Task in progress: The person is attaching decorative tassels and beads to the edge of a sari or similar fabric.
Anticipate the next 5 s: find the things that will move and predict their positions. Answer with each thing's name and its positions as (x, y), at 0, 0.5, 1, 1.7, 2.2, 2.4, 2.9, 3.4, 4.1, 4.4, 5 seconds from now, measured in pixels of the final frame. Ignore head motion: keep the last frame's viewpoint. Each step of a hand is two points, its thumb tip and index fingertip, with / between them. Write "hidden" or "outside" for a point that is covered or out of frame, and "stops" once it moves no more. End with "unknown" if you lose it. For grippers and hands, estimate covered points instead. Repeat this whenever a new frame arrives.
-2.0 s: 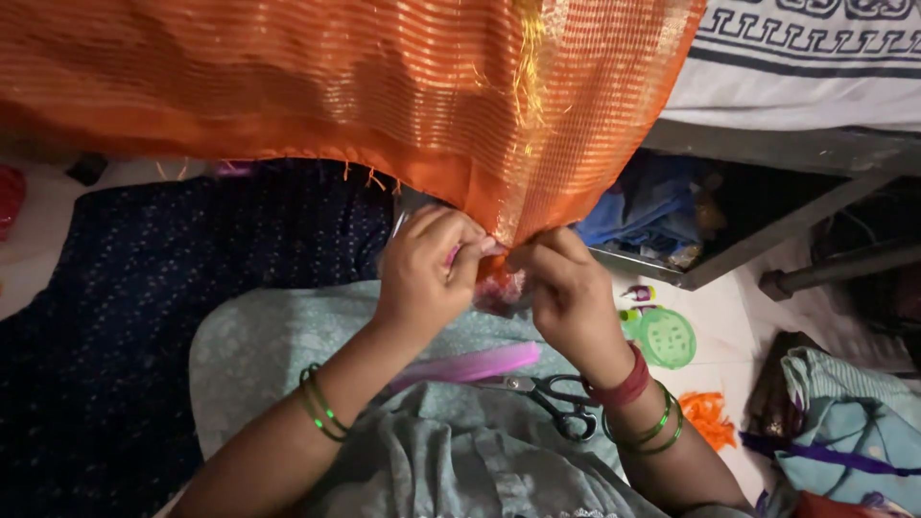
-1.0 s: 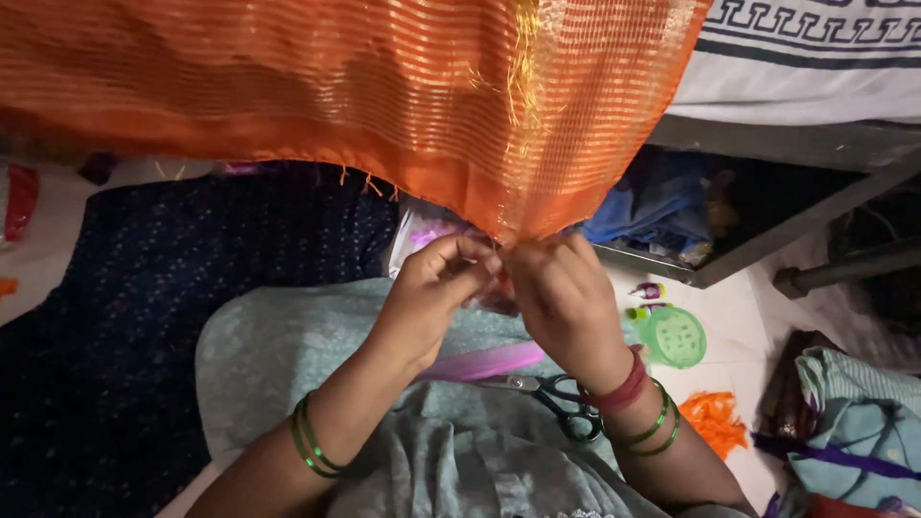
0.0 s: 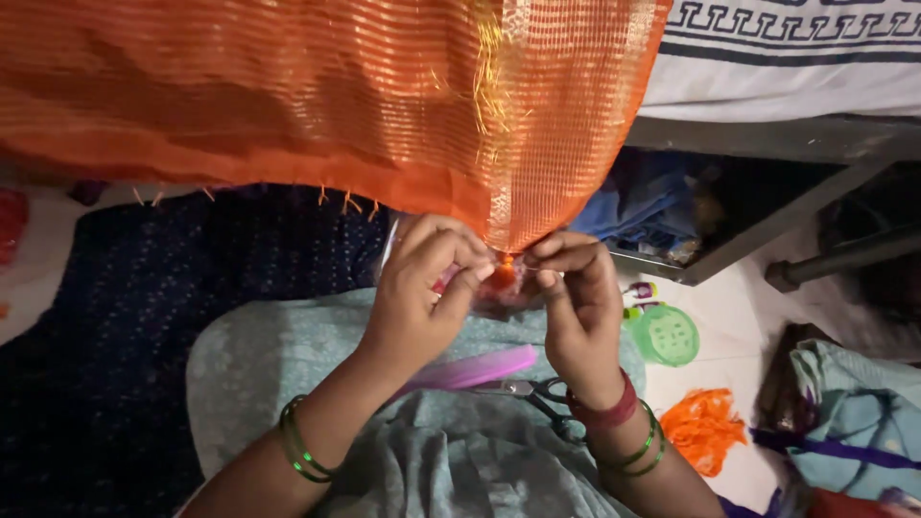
black-handled scissors: (541, 396) (541, 396) (541, 396) (557, 413) (593, 366) (558, 328) (575, 320) (593, 282) (539, 240) (534, 246) (561, 412)
orange sari with gold stripes: (381, 104) (373, 100) (361, 109) (400, 128) (366, 111) (362, 94) (358, 76) stops
small orange thread bunch: (504, 273) (481, 276) (480, 257) (481, 216) (478, 197) (482, 208) (470, 196) (477, 205) (479, 213) (469, 240) (468, 257)
left hand: (485, 268)/(478, 266) (465, 256)/(458, 263) (472, 279)/(470, 276) (477, 239)/(467, 236) (463, 209)/(462, 206) (454, 220)/(449, 223) (457, 183)/(462, 175) (475, 213)/(483, 217) (476, 221)/(478, 229) (472, 225)/(470, 224) (457, 237)/(467, 236)
right hand: (539, 270)/(545, 268) (516, 272)/(527, 273) (506, 398)/(482, 370) (602, 461)/(596, 420) (606, 448)/(614, 436) (586, 394)/(586, 386) (584, 377)/(604, 366) (600, 346)/(627, 302) (560, 310)/(596, 265) (562, 306)/(590, 280) (624, 438)/(602, 415)

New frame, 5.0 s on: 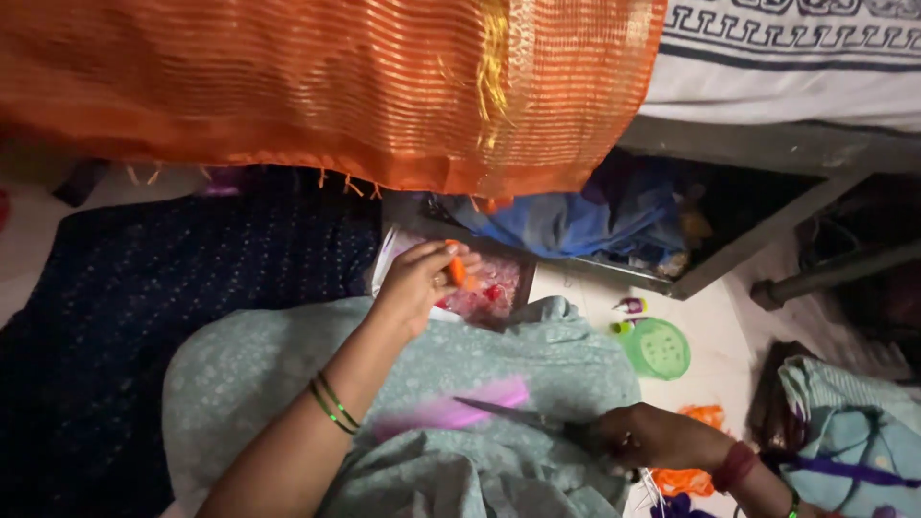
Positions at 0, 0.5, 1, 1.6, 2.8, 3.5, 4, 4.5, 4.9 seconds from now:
orange sari with gold stripes: (360, 89) (360, 89) (360, 89) (347, 70) (355, 68) (365, 85) stops
small orange thread bunch: (459, 270) (475, 266) (505, 293) (544, 328) (523, 329) hidden hidden (483, 285) (488, 296)
left hand: (449, 251)/(458, 250) (453, 249)/(466, 249) (503, 325)/(505, 297) (488, 227)/(482, 203) (463, 222)/(466, 220) (474, 268)/(477, 268) (478, 270)/(478, 269) (480, 256)/(471, 242) (498, 261)/(514, 260)
right hand: (618, 452)/(595, 429) (492, 309)/(483, 302) (515, 308)/(521, 302) (563, 297)/(567, 297) (528, 302)/(523, 293) (517, 269)/(503, 249) (513, 267)/(505, 246) (534, 257)/(528, 248) (536, 252)/(537, 244)

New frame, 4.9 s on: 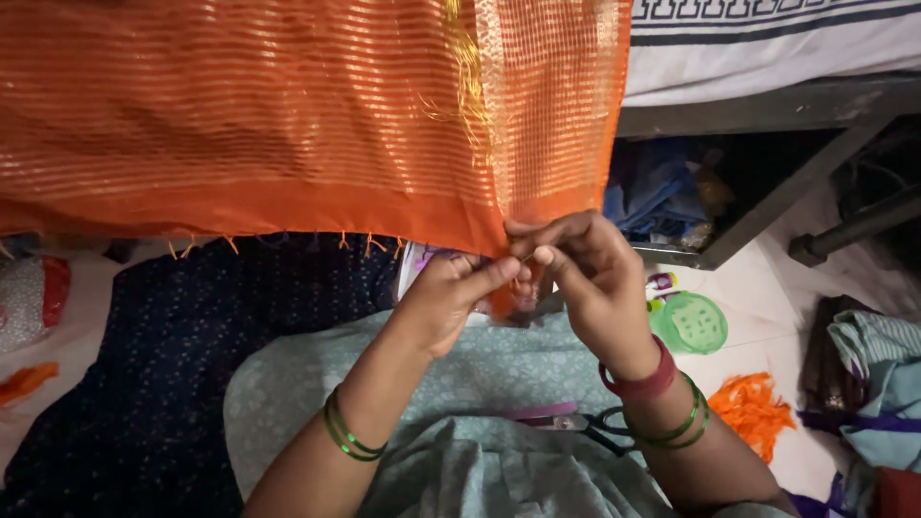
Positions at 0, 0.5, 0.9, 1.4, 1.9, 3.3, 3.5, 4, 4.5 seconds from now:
orange sari with gold stripes: (345, 121) (339, 116) (342, 118) (348, 127) (348, 119) (331, 102) (331, 103) (321, 103) (319, 99)
small orange thread bunch: (502, 298) (503, 283) (518, 253) (506, 290) (482, 275) (500, 262) (494, 264) (483, 261) (489, 257)
left hand: (508, 262)/(525, 258) (498, 249)/(512, 259) (501, 253)/(518, 267) (486, 289)/(490, 272) (476, 273)/(492, 272) (491, 260)/(499, 253) (490, 261)/(500, 262) (480, 260)/(487, 257) (483, 262)/(489, 257)
right hand: (544, 250)/(543, 242) (549, 237)/(553, 236) (579, 209)/(588, 204) (574, 309)/(574, 299) (501, 324)/(511, 295) (500, 261)/(475, 276) (500, 271)/(491, 288) (496, 87)/(498, 76) (477, 79)/(484, 71)

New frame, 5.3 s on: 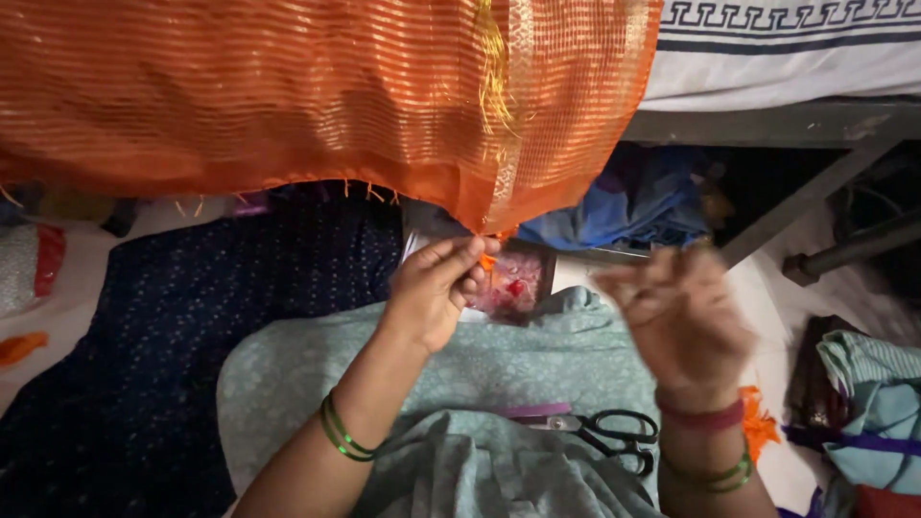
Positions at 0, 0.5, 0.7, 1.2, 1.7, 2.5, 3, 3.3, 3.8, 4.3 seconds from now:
orange sari with gold stripes: (367, 98) (374, 109) (373, 109) (373, 113) (383, 116) (381, 110) (361, 94) stops
thin gold thread strand: (554, 270) (487, 267) (470, 269) (505, 300) (516, 305) (510, 261) hidden hidden hidden hidden
left hand: (473, 245)/(486, 247) (497, 269)/(504, 270) (494, 264)/(507, 256) (475, 244)/(489, 248) (479, 243)/(492, 246) (488, 260)/(489, 264) (491, 273)/(494, 267) (475, 260)/(479, 247) (481, 270)/(486, 265) (473, 271)/(472, 259)
right hand: (672, 303)/(663, 295) (502, 319)/(479, 266) (505, 329)/(481, 273) (540, 344)/(526, 293) (577, 344)/(583, 305) (556, 300)/(538, 272) (475, 268)/(455, 254) (480, 259)/(453, 225) (490, 270)/(483, 245) (508, 292)/(486, 282)

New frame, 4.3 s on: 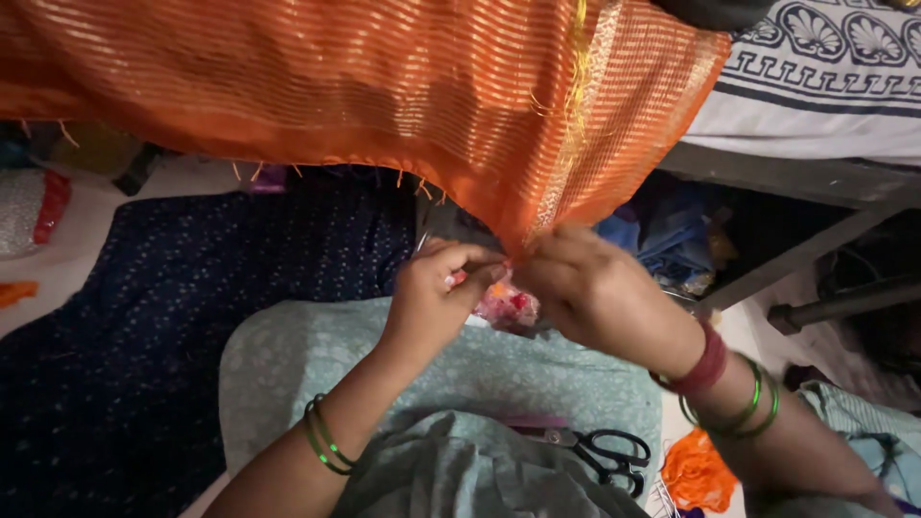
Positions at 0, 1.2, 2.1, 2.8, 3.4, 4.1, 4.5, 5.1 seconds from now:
orange sari with gold stripes: (417, 89) (416, 83) (427, 92) (435, 98) (429, 89) (423, 91) stops
left hand: (497, 271)/(497, 259) (489, 270)/(489, 257) (506, 275)/(497, 267) (492, 261)/(486, 255) (510, 281)/(507, 272) (502, 274)/(498, 270) (510, 284)/(507, 281) (524, 291)/(515, 280)
right hand: (538, 293)/(519, 280) (525, 284)/(497, 262) (525, 262)/(518, 266) (523, 265)/(521, 265) (538, 288)/(535, 276) (525, 286)/(517, 255) (540, 280)/(539, 268) (529, 280)/(521, 281)

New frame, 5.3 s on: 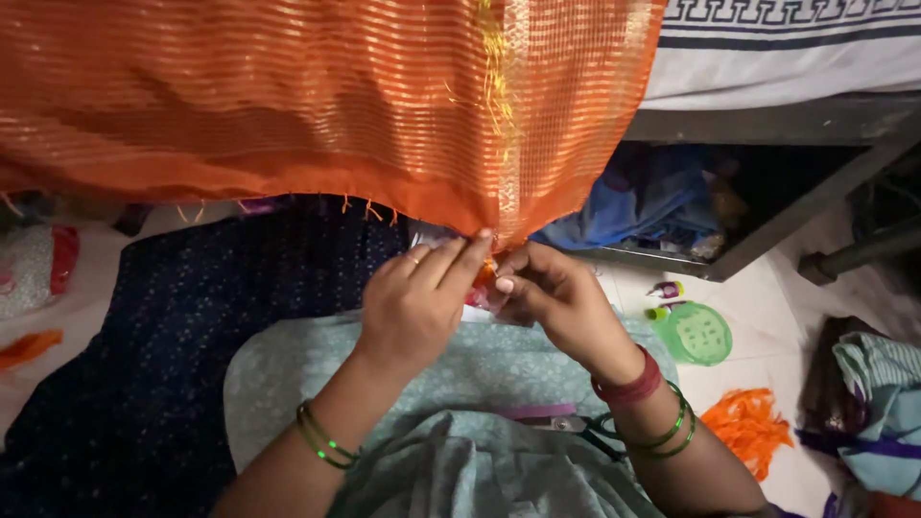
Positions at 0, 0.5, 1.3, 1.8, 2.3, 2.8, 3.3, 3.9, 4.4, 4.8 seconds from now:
black-handled scissors: (583, 426) (583, 426) (583, 426) (583, 426) (583, 426) (583, 426) (583, 426) (581, 431) (631, 445) (552, 336)
orange sari with gold stripes: (367, 104) (374, 97) (361, 107) (353, 107) (368, 104) (363, 115) (358, 116) (370, 120) (339, 114) (343, 97)
small orange thread bunch: (486, 270) (487, 274) (485, 262) (490, 263) (494, 265) (501, 285) (490, 264) (473, 227) (469, 225) (463, 232)
thin gold thread strand: (489, 263) (488, 263) hidden hidden hidden (505, 273) (484, 254) (469, 220) (465, 217) (456, 235)
left hand: (464, 274)/(486, 235) (475, 262)/(468, 261) (491, 284)/(487, 278) (470, 273)/(463, 268) (499, 287)/(494, 277) (482, 268)/(479, 273) (483, 289)/(479, 282) (474, 249)/(466, 249) (461, 230)/(453, 231) (441, 244)/(432, 247)
right hand: (504, 280)/(500, 282) (528, 284)/(502, 269) (512, 274)/(506, 258) (494, 280)/(480, 259) (520, 297)/(513, 278) (531, 274)/(544, 276) (516, 345)/(512, 338) (629, 478)/(615, 449) (641, 478)/(633, 466) (589, 398)/(591, 391)

